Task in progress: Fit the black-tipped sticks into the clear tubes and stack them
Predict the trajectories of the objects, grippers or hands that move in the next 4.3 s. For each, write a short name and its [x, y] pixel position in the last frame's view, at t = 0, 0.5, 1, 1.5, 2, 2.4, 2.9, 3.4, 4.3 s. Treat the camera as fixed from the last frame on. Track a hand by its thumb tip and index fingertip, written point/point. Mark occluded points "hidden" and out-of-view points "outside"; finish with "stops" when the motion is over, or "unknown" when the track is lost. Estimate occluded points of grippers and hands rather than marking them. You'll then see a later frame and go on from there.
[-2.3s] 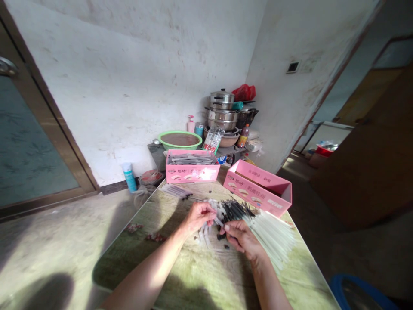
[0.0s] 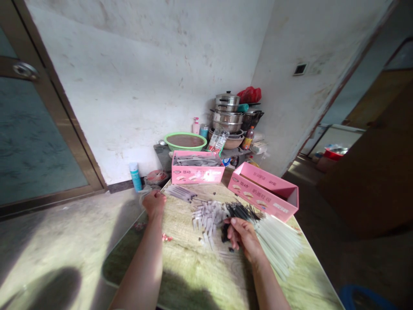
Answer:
clear pen tube: hidden hidden hidden hidden [261, 227] [260, 228] [255, 226] [250, 230] [247, 215]
thin black-tipped stick: hidden hidden hidden hidden hidden hidden hidden [241, 213] [220, 204]
left hand: [158, 193]/[162, 193] [213, 212]/[218, 213] [210, 214]/[215, 214] [218, 216]/[223, 217] [236, 228]/[238, 235] [240, 228]/[240, 233] [241, 230]/[239, 233] [237, 213]/[239, 215] [209, 195]/[204, 194]
right hand: [233, 218]/[227, 225] [248, 213]/[244, 216] unknown

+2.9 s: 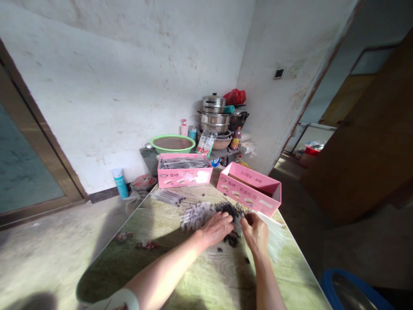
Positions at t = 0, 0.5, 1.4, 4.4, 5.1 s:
clear pen tube: [242, 224] [237, 228] [234, 214] stops
thin black-tipped stick: hidden [228, 212] [206, 205] hidden hidden
left hand: [229, 229]/[227, 232] [224, 212]/[226, 214] [196, 197]/[191, 196] [219, 228]/[220, 236] [215, 212]/[214, 211]

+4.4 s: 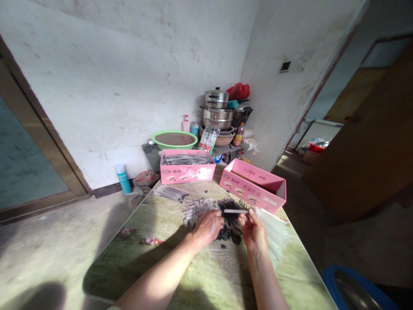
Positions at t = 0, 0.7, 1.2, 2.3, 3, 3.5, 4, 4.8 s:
left hand: [223, 225]/[223, 233] [219, 209]/[218, 208] [215, 206]/[215, 205] [220, 210]/[217, 208] [221, 210]/[217, 208] [221, 208]/[216, 216] [219, 205]/[216, 216] [219, 206]/[217, 211]

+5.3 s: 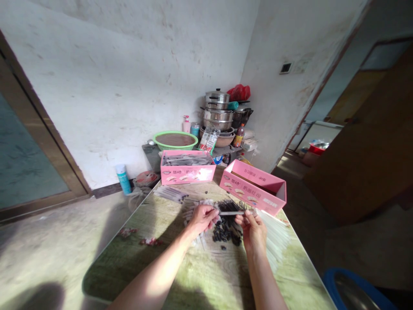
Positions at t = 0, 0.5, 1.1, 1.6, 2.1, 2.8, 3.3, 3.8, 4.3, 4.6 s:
clear pen tube: [234, 213] [234, 214] [235, 223] [231, 233] [225, 228] [225, 228] [228, 232] [169, 189] hidden hidden
translucent pen cap: hidden hidden [205, 210] [207, 204] [215, 211] [218, 216] [221, 220] hidden hidden hidden
left hand: [222, 210]/[217, 220] [224, 214]/[218, 216] [207, 216]/[208, 212] [212, 205]/[211, 201] [217, 206]/[216, 205] [223, 211]/[217, 212] [224, 215]/[220, 215] [183, 186]/[181, 187] unknown
right hand: [246, 211]/[248, 216] [245, 211]/[249, 217] [245, 210]/[244, 214] [227, 214]/[222, 220] [220, 218]/[214, 223] [221, 218]/[216, 228] [225, 220]/[220, 230] [230, 213]/[221, 218] [231, 213]/[223, 218] [246, 210]/[241, 212]

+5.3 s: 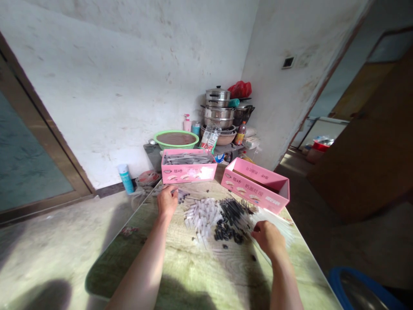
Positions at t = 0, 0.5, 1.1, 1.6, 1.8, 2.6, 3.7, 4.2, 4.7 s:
clear pen tube: hidden [253, 230] [253, 230] [259, 225] [261, 222] [250, 211] [248, 209] [246, 209] [241, 209]
thin black-tipped stick: hidden hidden hidden hidden [248, 225] [222, 205] [224, 203] hidden hidden
left hand: [176, 191]/[179, 189] [178, 191]/[181, 190] [233, 223]/[235, 228] [246, 230]/[244, 235] [247, 226]/[249, 231] [209, 196]/[206, 196] [216, 201]/[214, 202] [221, 212]/[227, 207] [220, 222]/[225, 225]
right hand: [256, 234]/[254, 234] [256, 236]/[252, 235] [260, 215]/[262, 221] [270, 214]/[273, 217] [272, 214]/[273, 216] [261, 211]/[263, 212] [258, 211]/[261, 213] [252, 209]/[253, 213] unknown

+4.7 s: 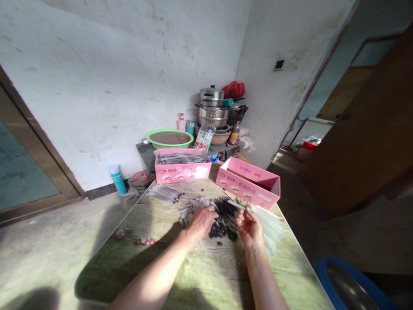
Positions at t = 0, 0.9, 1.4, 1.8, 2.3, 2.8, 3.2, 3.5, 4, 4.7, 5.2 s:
clear pen tube: [234, 207] [223, 207] [222, 207] [222, 207] [222, 207] [223, 208] [222, 208] [223, 209] [223, 209] [218, 215] [237, 207]
left hand: [215, 220]/[219, 223] [209, 200]/[208, 199] [210, 201]/[209, 200] [211, 201]/[209, 200] [212, 203]/[210, 201] [209, 199]/[210, 199] [211, 202]/[209, 196] [211, 201]/[209, 200] [211, 201]/[209, 201] [211, 201]/[210, 193] [207, 214]/[207, 212]

